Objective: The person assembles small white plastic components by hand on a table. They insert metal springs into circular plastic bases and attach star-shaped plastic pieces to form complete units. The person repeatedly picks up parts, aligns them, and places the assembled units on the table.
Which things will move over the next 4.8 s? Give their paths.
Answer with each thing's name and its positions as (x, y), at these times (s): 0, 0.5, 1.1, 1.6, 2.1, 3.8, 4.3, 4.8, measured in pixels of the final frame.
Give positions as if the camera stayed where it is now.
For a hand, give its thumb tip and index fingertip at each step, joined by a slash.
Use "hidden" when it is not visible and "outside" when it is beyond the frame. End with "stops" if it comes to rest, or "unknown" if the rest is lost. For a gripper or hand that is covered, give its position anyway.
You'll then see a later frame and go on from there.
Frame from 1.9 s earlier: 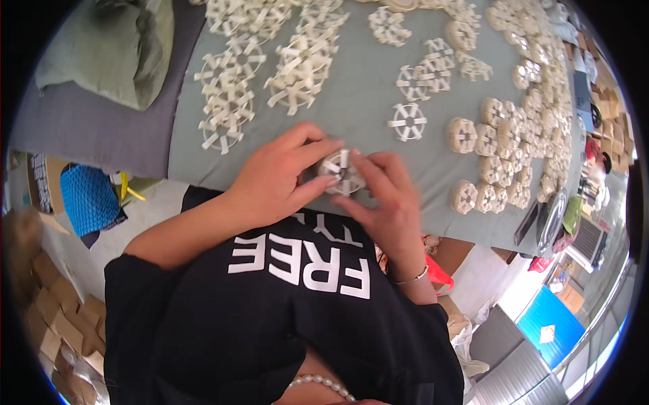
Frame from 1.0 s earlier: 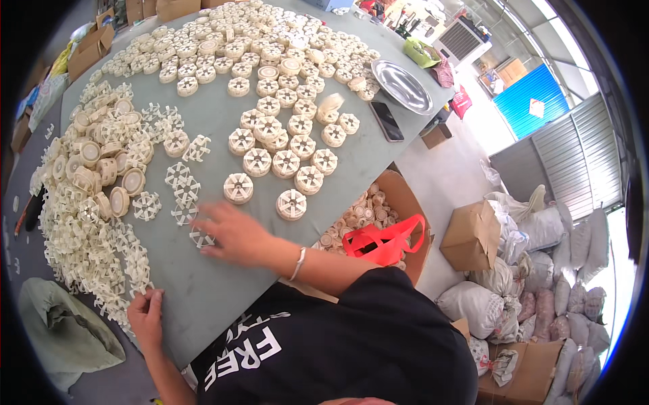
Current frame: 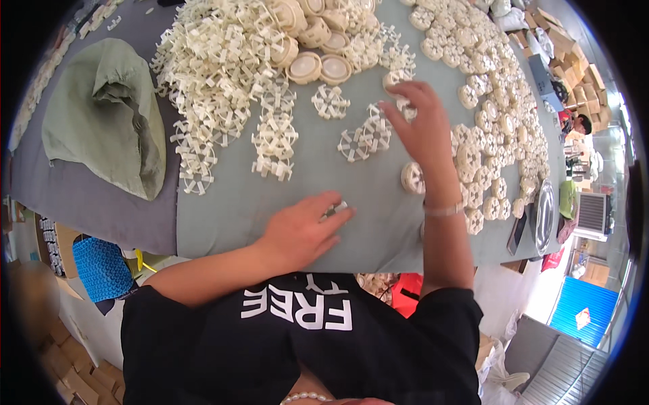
round cream plastic base: hidden hidden hidden (302, 212) (320, 214) hidden (293, 218) (292, 218)
round cream plastic base: (334, 69) (324, 67) (359, 116) stops
left hand: (330, 235)/(346, 213) (272, 161)/(275, 125) (309, 162)/(312, 128) (306, 237)/(311, 218) (332, 241)/(338, 210) (321, 229)/(332, 212) (314, 233)/(330, 222) (314, 236)/(331, 221)
right hand: (375, 111)/(380, 96) (324, 84)/(331, 71) (370, 52)/(374, 38) (380, 114)/(387, 104) (463, 122)/(477, 100) (489, 135)/(513, 136) (456, 80)/(464, 67) (398, 27)/(396, 17)

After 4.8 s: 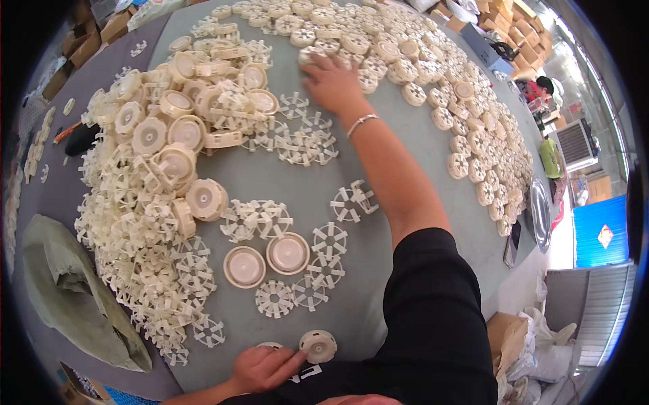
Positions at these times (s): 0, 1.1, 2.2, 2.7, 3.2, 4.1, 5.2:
round cream plastic base: (318, 346) (291, 325) (303, 360) (303, 360) (303, 360) (302, 356) (320, 360)
round cream plastic base: (270, 353) hidden (271, 371) (248, 365) stops
white star-shaped plastic piece: hidden hidden hidden hidden (361, 345) (367, 334) (323, 358)
left hand: (295, 364)/(304, 351) (286, 339)/(279, 323) (268, 369)/(263, 353) (256, 384)/(257, 362) (296, 396)/(292, 383) (312, 363)/(304, 345) (314, 374)/(307, 349)
right hand: (311, 79)/(306, 66) (366, 199)/(358, 191) (318, 318)/(324, 309) (330, 304)/(331, 281) (313, 402)/(307, 398) (359, 349)/(362, 323) (331, 372)/(326, 350)

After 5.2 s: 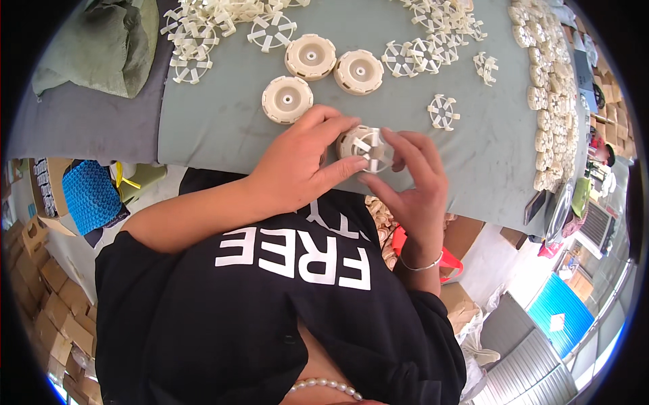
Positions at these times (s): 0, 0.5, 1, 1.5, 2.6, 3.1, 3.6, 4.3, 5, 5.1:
round cream plastic base: (363, 151) (436, 142) (532, 135) stops
round cream plastic base: (358, 72) (358, 72) (358, 72) (364, 75) (380, 153) stops
white star-shaped plastic piece: (369, 149) (436, 140) (533, 135) stops
white star-shaped plastic piece: hidden hidden hidden hidden (453, 116) (451, 117) (428, 124) (465, 96) (423, 97) (449, 108)
white star-shaped plastic piece: hidden hidden hidden hidden (445, 133) (454, 105) (426, 104) (452, 121) (407, 114) (427, 136)
left hand: (353, 159)/(360, 124) (341, 159)/(355, 127) (344, 146)/(363, 132) (354, 86)/(374, 35) (367, 178)/(395, 138) (365, 176)/(393, 132) (375, 165)/(392, 133) (383, 156)/(391, 114) (398, 120)/(408, 103) (404, 120)/(416, 106)
right hand: (365, 176)/(385, 132) (429, 157)/(455, 132) (348, 163)/(357, 138) (378, 78)/(370, 68) (455, 120)/(476, 100) (436, 138)/(479, 116) (425, 142)/(449, 117) (469, 100)/(472, 92) (433, 108)/(436, 110) (472, 112)/(470, 112)

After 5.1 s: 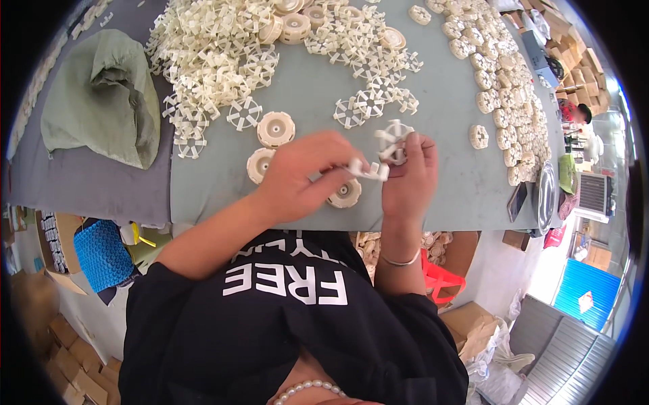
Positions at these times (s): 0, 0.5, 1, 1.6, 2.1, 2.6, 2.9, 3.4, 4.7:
green woven sack: (103, 99) (103, 99) (103, 99) (103, 99) (103, 99) (103, 99) (119, 106) (87, 74) hidden
round cream plastic base: (343, 190) (343, 190) (345, 189) (337, 139) stops
white star-shaped plastic piece: (394, 142) (390, 152) (346, 189) (336, 137) stops
white star-shaped plastic piece: (369, 170) (249, 151) (298, 199) (293, 179) hidden hidden hidden hidden hidden
left hand: (348, 164)/(355, 151) (233, 141)/(251, 129) (320, 196)/(319, 175) (300, 161)/(299, 129) (177, 87)/(182, 82) (82, 109)/(81, 113) (44, 132)/(50, 143) (111, 72)/(108, 50) unknown
right hand: (413, 139)/(411, 139) (392, 161)/(405, 139) (354, 211)/(357, 174) (321, 175)/(330, 143) (553, 130)/(548, 123) (550, 98)/(560, 106) (463, 10)/(472, 16) (119, 52)/(116, 29) unknown

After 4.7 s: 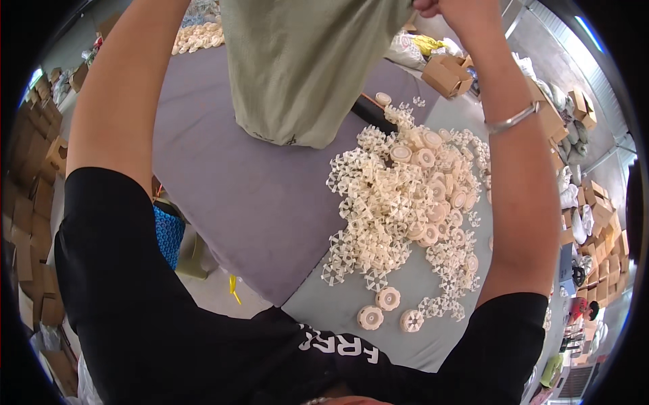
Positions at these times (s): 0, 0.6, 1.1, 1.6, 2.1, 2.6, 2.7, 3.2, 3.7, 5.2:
green woven sack: (299, 66) (291, 82) (300, 112) (324, 110) (315, 161) stops
round cream plastic base: (370, 318) (370, 318) (370, 318) (370, 318) (370, 318) (370, 318) (370, 318) (375, 324) (362, 337) (362, 337)
tangled bunch of metal springs: hidden hidden hidden hidden hidden hidden hidden (367, 277) (368, 279) (382, 319)
right hand: outside (343, 7)/(355, 1) (339, 126)/(339, 107) (356, 110)/(358, 99) (289, 174)/(286, 158) (317, 264)/(314, 250) (325, 278)/(322, 263) (372, 344)/(382, 328) (396, 317)/(407, 306) (404, 329)/(407, 315)

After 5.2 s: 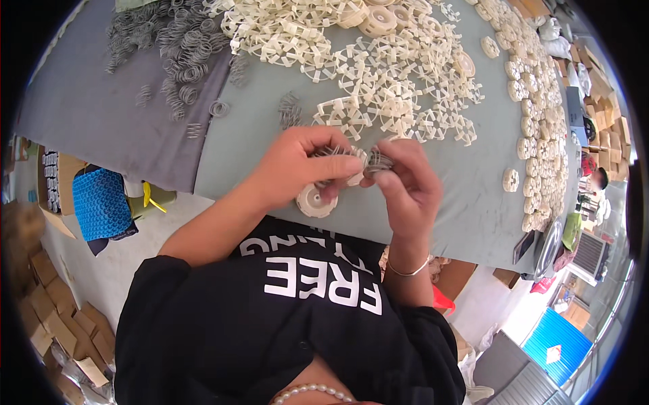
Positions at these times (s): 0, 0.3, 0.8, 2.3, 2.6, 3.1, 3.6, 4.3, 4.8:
tangled bunch of metal springs: (337, 159) (329, 160) (301, 141) (310, 192) (308, 178) (243, 158) (253, 138) (265, 188) (284, 213)
metal coil spring: (378, 162) (368, 160) (381, 177) (359, 203) (346, 257) hidden hidden hidden hidden
metal coil spring: hidden hidden hidden hidden (344, 185) (273, 158) (282, 173) (294, 192) (301, 214)
left hand: (353, 171)/(350, 169) (350, 165)/(353, 152) (312, 113)/(331, 117) (335, 194)/(332, 200) (325, 189)/(328, 176) (252, 165)/(261, 154) (262, 139)/(273, 134) (278, 202)/(284, 184) (299, 228)/(301, 213)
right hand: (379, 169)/(377, 143) (366, 178)/(373, 149) (375, 186)/(393, 161) (350, 215)/(362, 186) (361, 202)/(352, 182) (347, 246)/(337, 243) (323, 232)/(314, 213) (370, 184)/(374, 168) (317, 231)/(310, 208)

